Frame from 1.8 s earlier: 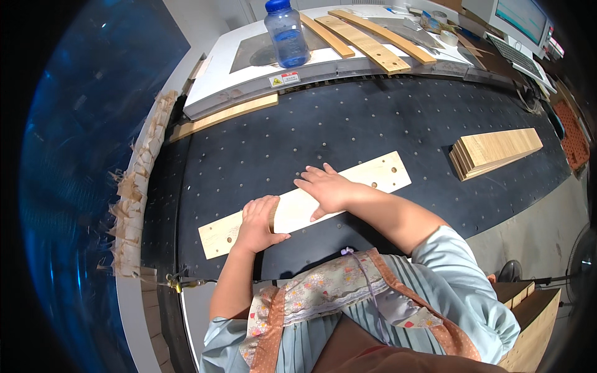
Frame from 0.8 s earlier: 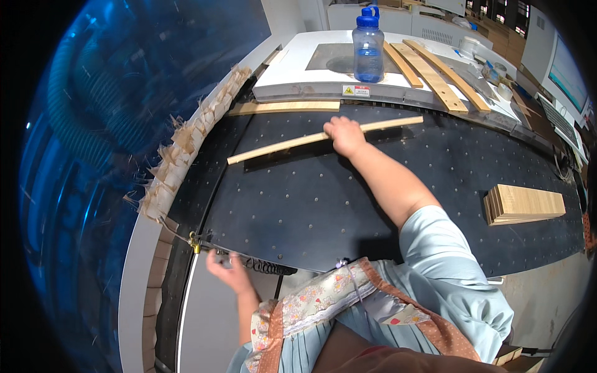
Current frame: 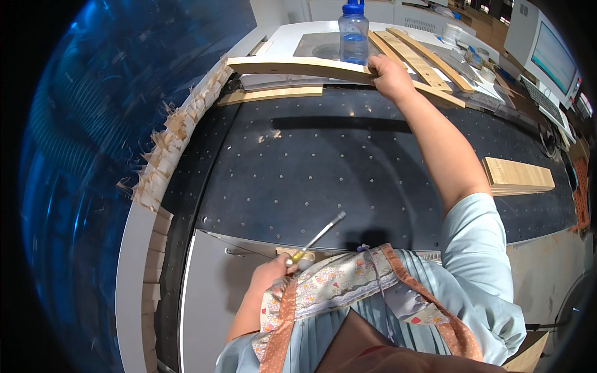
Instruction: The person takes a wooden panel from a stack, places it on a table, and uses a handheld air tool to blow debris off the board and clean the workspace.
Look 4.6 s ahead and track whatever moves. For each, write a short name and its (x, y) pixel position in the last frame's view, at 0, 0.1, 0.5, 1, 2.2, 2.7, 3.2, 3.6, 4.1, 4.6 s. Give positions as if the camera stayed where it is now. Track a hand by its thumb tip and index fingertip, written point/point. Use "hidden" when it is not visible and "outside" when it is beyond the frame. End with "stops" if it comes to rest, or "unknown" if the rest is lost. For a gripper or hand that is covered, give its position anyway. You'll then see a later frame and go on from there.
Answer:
wooden panel with drilled holes: (354, 72) (348, 79) (336, 111) (321, 136) (315, 136) (315, 136) (314, 136) (315, 137) (312, 140) (347, 52)
brass air blow gun: (298, 256) (295, 253) (229, 238) (246, 214) (238, 197) (239, 195) (236, 190) (233, 185) (297, 197) (292, 187)
left hand: (291, 262)/(280, 256) (289, 262)/(276, 258) (231, 247)/(221, 249) (248, 221)/(237, 224) (240, 205)/(229, 209) (242, 203)/(233, 210) (237, 198)/(227, 203) (235, 191)/(225, 197) (296, 208)/(285, 208) (292, 198)/(280, 199)
right hand: (377, 76)/(373, 72) (372, 81)/(368, 76) (350, 106)/(346, 104) (329, 134)/(323, 125) (327, 133)/(320, 124) (329, 134)/(321, 124) (327, 132)/(320, 124) (328, 135)/(320, 124) (322, 136)/(318, 127) (342, 68)/(344, 58)

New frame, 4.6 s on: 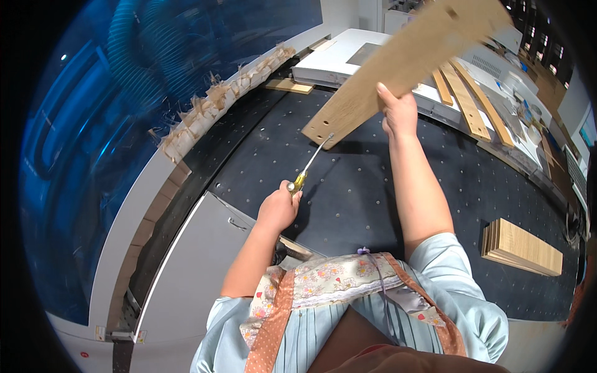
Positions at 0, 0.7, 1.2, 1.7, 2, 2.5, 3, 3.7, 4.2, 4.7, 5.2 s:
wooden panel with drilled holes: (392, 71) (396, 137) (396, 138) (397, 138) (397, 139) (397, 138) (397, 138) (425, 101) (405, 50) (395, 53) (393, 58)
brass air blow gun: (298, 182) (297, 176) (291, 169) (290, 175) (285, 178) (285, 178) (291, 184) (266, 194) (261, 182) (205, 183) (200, 194)
left hand: (298, 193)/(287, 190) (293, 188)/(281, 186) (289, 180)/(277, 179) (287, 185)/(275, 184) (284, 189)/(272, 189) (282, 186)/(270, 185) (286, 195)/(275, 194) (263, 203)/(254, 201) (263, 195)/(257, 192) (214, 188)/(205, 183) (221, 215)/(206, 213)
right hand: (378, 84)/(384, 75) (385, 143)/(391, 134) (387, 145)/(393, 137) (390, 145)/(396, 138) (390, 145)/(396, 138) (391, 145)/(396, 137) (391, 145)/(396, 137) (424, 108)/(431, 105) (394, 81)/(399, 72) (388, 76)/(393, 66) (390, 75)/(395, 65)

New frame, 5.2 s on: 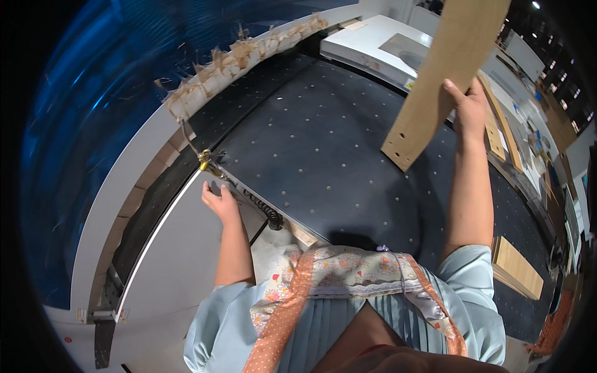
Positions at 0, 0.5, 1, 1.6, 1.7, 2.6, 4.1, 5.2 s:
wooden panel with drilled holes: (451, 63) (457, 64) (549, 270) outside outside outside outside hidden
left hand: (223, 185)/(206, 181) (277, 185)/(264, 165) (399, 227)/(422, 221) (402, 309)/(417, 320) (403, 307)/(418, 316) (404, 298)/(415, 301) (419, 301)/(421, 300) (371, 210)/(395, 209)
right hand: (445, 79)/(450, 70) (425, 129)/(431, 122) (517, 274)/(525, 271) outside outside outside outside (430, 181)/(431, 175)

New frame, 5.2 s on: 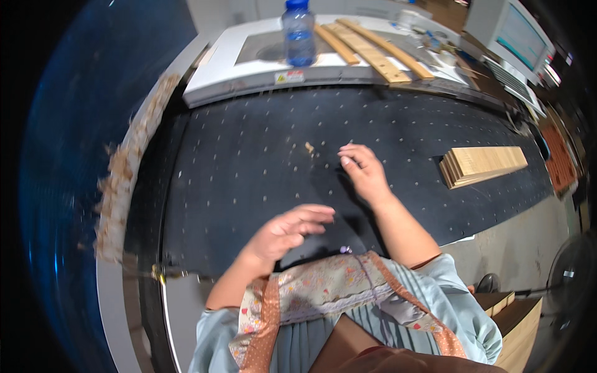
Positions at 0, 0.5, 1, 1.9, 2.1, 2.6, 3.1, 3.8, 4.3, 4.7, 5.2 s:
plain wooden panel: (491, 159) (491, 159) (491, 159) (491, 159) (491, 159) (491, 159) (491, 159) (487, 158) (470, 161) (420, 172) (391, 183)
left hand: (300, 237)/(324, 216) (342, 359)/(353, 344) (339, 334)/(352, 324) (402, 286)/(406, 292) (415, 287)/(420, 288) (433, 280)/(441, 280) (438, 282)/(437, 278) (291, 257)/(282, 235) (276, 253)/(266, 237) stops
right hand: (344, 160)/(342, 154) (439, 305)/(431, 315) (436, 271)/(437, 268) (451, 289)/(462, 291) (455, 291)/(466, 296) (463, 301)/(474, 306) (486, 300)/(485, 301) (462, 153)/(466, 142) (432, 160)/(443, 146) (441, 201)/(433, 159) (414, 212)/(405, 177)

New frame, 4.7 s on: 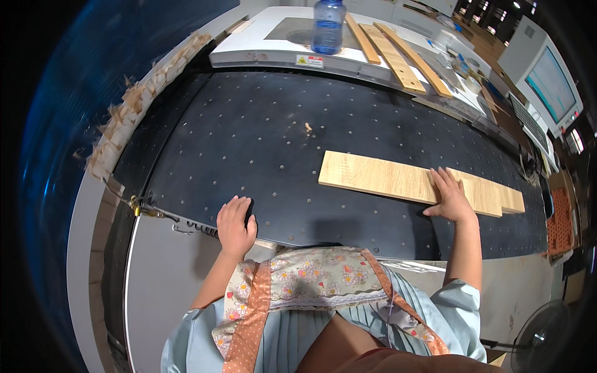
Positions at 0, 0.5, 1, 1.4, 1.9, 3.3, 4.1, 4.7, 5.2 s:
brass air blow gun: (135, 204) (135, 204) (141, 205) (170, 188) (153, 223) (134, 196) (133, 207) stops
plain wooden panel: (417, 184) (377, 187) (334, 205) (340, 206) (343, 208) (332, 203) (353, 207) (342, 204) (339, 203)
left hand: (250, 218)/(247, 200) (249, 217)/(242, 197) (154, 211)/(146, 211) (180, 202)/(186, 202) (153, 233)/(147, 234) (142, 200)/(137, 198) (138, 204)/(136, 202) (199, 182)/(185, 172) (201, 186)/(190, 177)
right hand: (428, 216)/(431, 171) (397, 218)/(395, 178) (362, 239)/(362, 196) (360, 239)/(361, 198) (354, 238)/(353, 199) (351, 230)/(352, 192) (341, 232)/(346, 194) stops

